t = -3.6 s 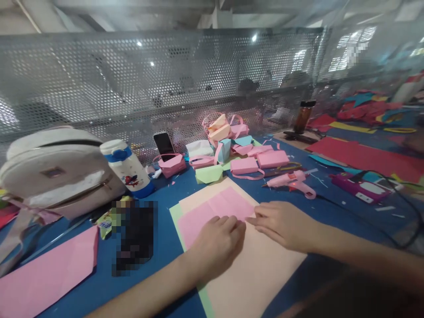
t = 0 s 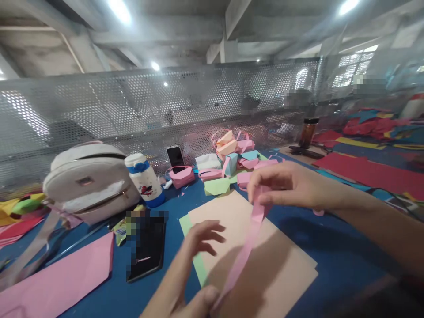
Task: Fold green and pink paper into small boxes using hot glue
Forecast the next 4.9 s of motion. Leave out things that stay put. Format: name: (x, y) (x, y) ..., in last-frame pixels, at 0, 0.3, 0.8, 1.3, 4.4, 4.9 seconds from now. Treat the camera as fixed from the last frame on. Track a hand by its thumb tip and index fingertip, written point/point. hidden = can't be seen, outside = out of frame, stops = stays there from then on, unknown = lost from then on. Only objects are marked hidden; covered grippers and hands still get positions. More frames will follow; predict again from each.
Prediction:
pink paper sheet: (244, 252) (264, 265) (243, 275) (249, 272) (244, 263) (243, 267)
left hand: (211, 288)/(218, 238) (236, 231)/(256, 239) (225, 252)/(209, 253) (219, 241)/(219, 247) (201, 259)/(219, 240) (214, 284)/(218, 256)
right hand: (254, 203)/(251, 204) (219, 189)/(212, 184) (248, 225)/(245, 228) (234, 231)/(233, 236) (246, 222)/(242, 218) (254, 261)/(239, 225)

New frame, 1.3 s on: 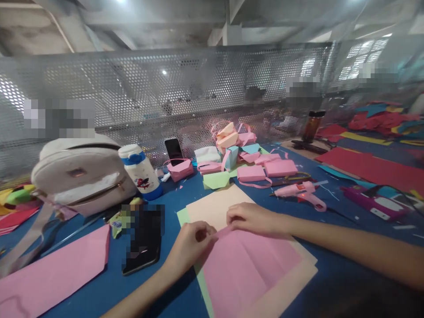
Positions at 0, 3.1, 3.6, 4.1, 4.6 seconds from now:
pink paper sheet: (246, 267) (242, 258) (240, 261) (241, 263) (256, 254)
left hand: (217, 236)/(216, 242) (197, 253)/(216, 235) (210, 278)/(215, 250) (188, 280)/(203, 260) (200, 267)/(214, 268)
right hand: (232, 226)/(231, 231) (245, 217)/(241, 212) (251, 256)/(237, 219) (249, 228)/(245, 212) (254, 212)/(257, 215)

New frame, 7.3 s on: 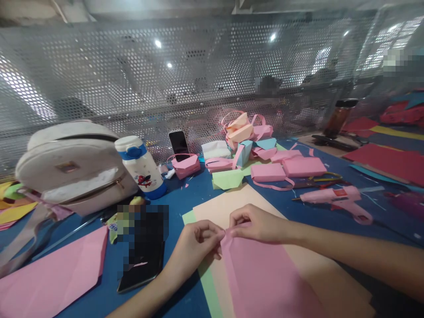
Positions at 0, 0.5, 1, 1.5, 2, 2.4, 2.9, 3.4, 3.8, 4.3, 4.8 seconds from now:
pink paper sheet: (265, 278) (265, 281) (264, 280) (263, 280) (259, 279) (258, 279) (258, 277) (259, 278) (256, 290) stops
left hand: (232, 234)/(224, 240) (234, 237)/(224, 244) (235, 244)/(224, 248) (235, 250)/(225, 250) (235, 254)/(224, 253) (234, 255)/(223, 255) (233, 258)/(221, 258) (229, 264)/(217, 268) (219, 245)/(213, 255) (213, 245)/(215, 255) (214, 244)/(216, 256)
right hand: (228, 236)/(236, 238) (231, 239)/(236, 239) (232, 243)/(242, 239) (234, 246)/(239, 241) (240, 254)/(246, 238) (240, 252)/(241, 239) (247, 254)/(246, 238) (247, 252)/(242, 237) (237, 245)/(217, 217) (237, 273)/(220, 237) (238, 273)/(219, 237)

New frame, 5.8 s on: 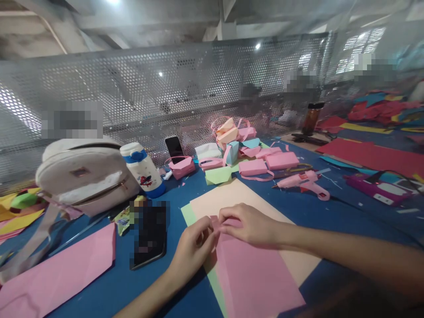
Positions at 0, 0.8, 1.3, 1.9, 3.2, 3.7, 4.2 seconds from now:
left hand: (220, 229)/(217, 240) (220, 234)/(222, 239) (221, 235)/(223, 238) (220, 237)/(223, 239) (226, 241)/(226, 244) stops
right hand: (219, 229)/(221, 232) (225, 231)/(228, 237) (224, 233)/(225, 233) (227, 235)/(231, 235) (230, 240)/(232, 241) stops

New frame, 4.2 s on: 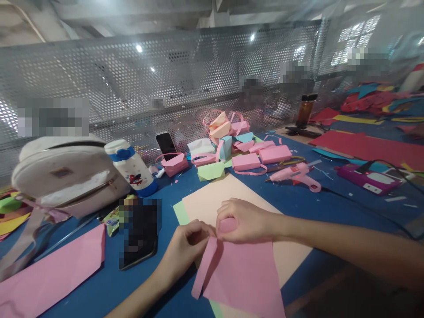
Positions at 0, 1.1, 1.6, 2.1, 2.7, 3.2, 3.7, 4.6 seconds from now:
pink paper sheet: (244, 272) (245, 267) (246, 266) (246, 265) (248, 266) (248, 265) (249, 263) (251, 261)
left hand: (217, 237)/(216, 241) (216, 238)/(215, 241) (215, 238)/(215, 242) (217, 239)/(216, 244) (215, 243)/(216, 244) (220, 245)/(216, 248) (218, 246)/(218, 250) (218, 251)/(218, 256)

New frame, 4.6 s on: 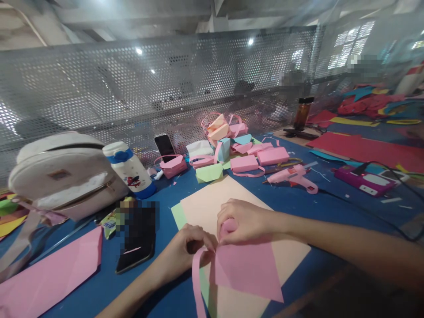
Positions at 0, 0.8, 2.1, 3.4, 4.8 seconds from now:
pink paper sheet: (248, 263) (245, 259) (204, 203) (201, 203) (199, 206)
left hand: (215, 254)/(215, 258) (217, 255)/(214, 259) (206, 230)/(202, 229) (200, 229)/(201, 230) (202, 232)/(201, 240)
right hand: (224, 241)/(222, 243) (220, 241)/(222, 241) (206, 223)/(206, 228) (206, 222)/(209, 228) (205, 226)/(210, 232)

